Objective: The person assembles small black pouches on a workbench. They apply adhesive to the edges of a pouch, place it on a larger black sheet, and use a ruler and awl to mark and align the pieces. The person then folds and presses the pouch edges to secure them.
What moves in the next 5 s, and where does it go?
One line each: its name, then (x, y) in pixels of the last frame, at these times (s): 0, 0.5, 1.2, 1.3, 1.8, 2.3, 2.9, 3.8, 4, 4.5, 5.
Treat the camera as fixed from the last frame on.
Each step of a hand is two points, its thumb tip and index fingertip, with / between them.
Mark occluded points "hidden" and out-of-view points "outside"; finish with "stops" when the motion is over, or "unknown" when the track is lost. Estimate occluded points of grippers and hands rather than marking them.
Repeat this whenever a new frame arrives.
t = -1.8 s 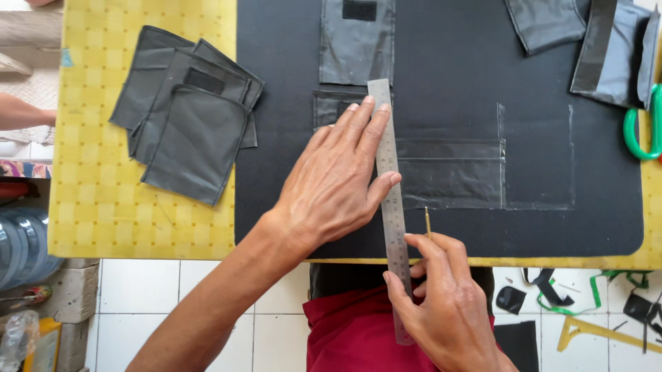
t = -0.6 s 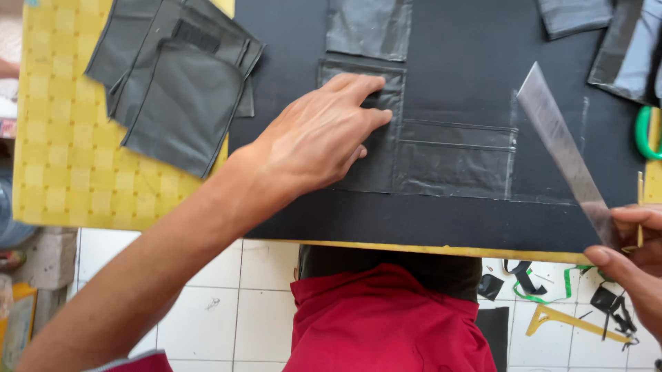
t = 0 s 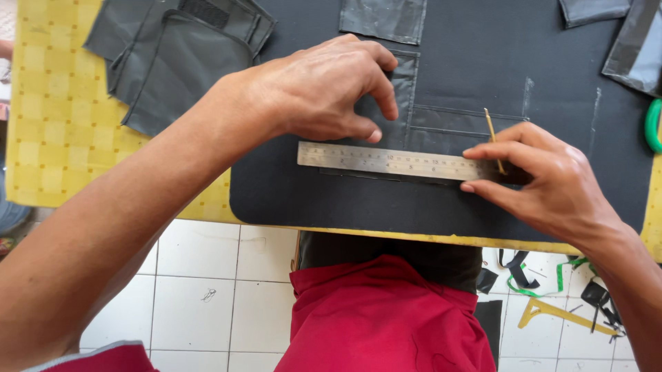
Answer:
thin brass awl: (494, 142) (489, 149) (486, 147) (485, 148) (484, 149) (483, 150) (485, 145) (526, 124) (517, 153) (430, 186) (429, 187)
left hand: (372, 141)/(393, 121) (355, 155)/(386, 132) (353, 166)/(370, 145) (354, 167)/(369, 146) (352, 168)/(368, 150) stops
right hand: (467, 188)/(468, 154) (464, 195)/(465, 161) (470, 189)/(463, 159) (470, 190)/(463, 160) (470, 192)/(463, 164) (471, 191)/(462, 162) (471, 186)/(463, 160) (500, 194)/(506, 117) (489, 193)/(489, 153) (429, 192)/(418, 188) (428, 193)/(416, 187)

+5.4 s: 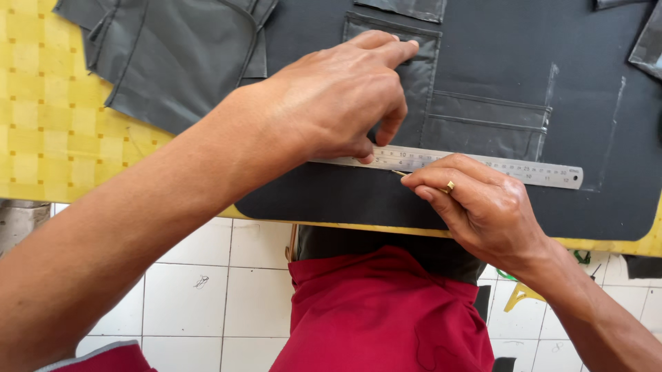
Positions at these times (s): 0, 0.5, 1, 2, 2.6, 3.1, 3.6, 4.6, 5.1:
steel ruler: (443, 162) (445, 167) (443, 166) (455, 166) (641, 46) outside outside outside (358, 34)
thin brass awl: (422, 181) (380, 178) (355, 176) (499, 147) outside outside outside outside (337, 8)
left hand: (359, 163)/(377, 144) (353, 160)/(380, 143) (355, 140)/(382, 143) (386, 138)/(377, 137) (395, 116)/(411, 88) (402, 101)/(403, 91) (410, 98)/(409, 110) (454, 155)/(412, 109) (460, 171)/(408, 109)
right hand: (422, 187)/(409, 184) (379, 186)/(369, 180) (356, 186)/(345, 182) (477, 182)/(481, 154) (646, 123)/(659, 95) outside (389, 1)/outside (385, 31)/outside (372, 21)/(334, 24)

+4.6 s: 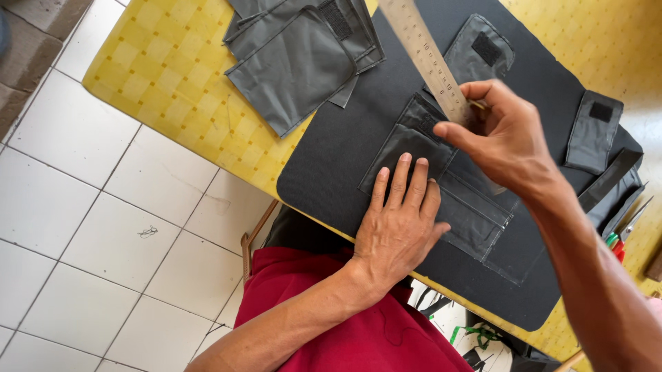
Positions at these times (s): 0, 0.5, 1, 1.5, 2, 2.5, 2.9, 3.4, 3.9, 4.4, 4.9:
steel ruler: (439, 81) (421, 117) (410, 118) stops
thin brass awl: (474, 104) (416, 95) (415, 74) (425, 65) stops
left hand: (443, 223)/(432, 181) (441, 236)/(429, 179) stops
right hand: (440, 125)/(451, 101) (433, 114)/(409, 104) (432, 111)/(410, 82) (438, 87)/(422, 74) (434, 84)/(421, 72) (430, 85)/(420, 68) (433, 88)/(420, 71) (435, 88)/(422, 70) stops

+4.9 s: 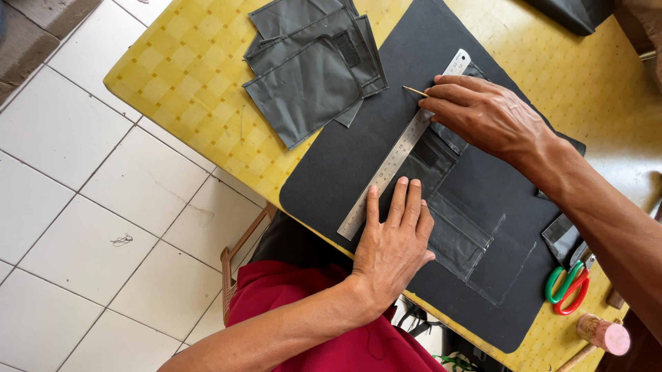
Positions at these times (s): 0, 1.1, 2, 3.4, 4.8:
thin brass awl: (426, 95) (457, 84) (435, 108) (375, 189) (388, 146)
right hand: (433, 116)/(424, 101) (457, 104)/(449, 89) (423, 108)/(420, 105) (367, 189)/(358, 191) (387, 156)/(385, 150)

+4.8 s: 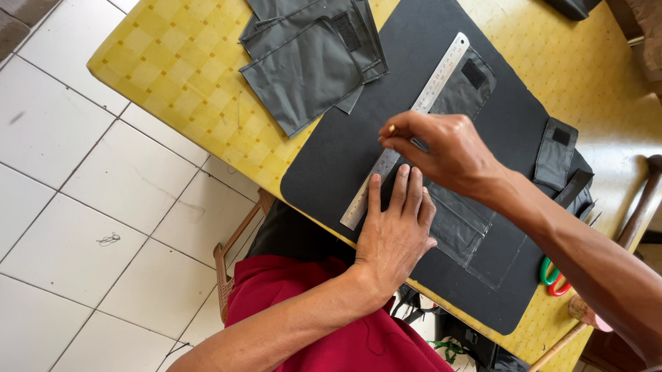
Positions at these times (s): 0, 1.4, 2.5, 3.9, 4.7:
steel ruler: (409, 127) (408, 128) (407, 128) (438, 115) (408, 107)
thin brass awl: (389, 132) (377, 163) (374, 173) (494, 205) (490, 206)
left hand: (432, 241)/(425, 191) (432, 243)/(425, 195) (435, 241)/(421, 201) (414, 224)/(431, 189) (391, 185)/(407, 160)
right hand: (388, 143)/(386, 137) (372, 171)/(371, 165) (369, 180)/(368, 174) (469, 222)/(486, 209) (468, 222)/(482, 211)

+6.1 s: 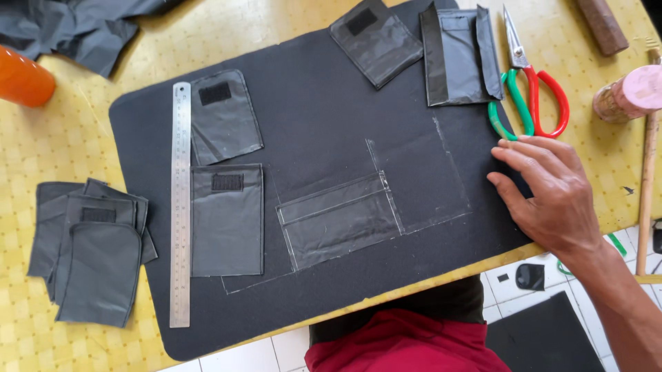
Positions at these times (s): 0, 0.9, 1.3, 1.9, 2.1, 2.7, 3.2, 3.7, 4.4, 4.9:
black pouch with folded side gussets: (460, 56) (453, 60) (456, 55) (390, 97) (389, 105) (381, 130) (387, 125) (436, 127) (443, 146) (439, 154)
right hand: (491, 169)/(496, 152) (458, 55)/(471, 63) (427, 72)/(445, 81) (447, 68)/(426, 71) (439, 88)/(422, 93) (430, 114)/(403, 109) (416, 117)/(404, 94) (479, 121)/(471, 102) (481, 145)/(471, 127) (469, 155)/(468, 120)

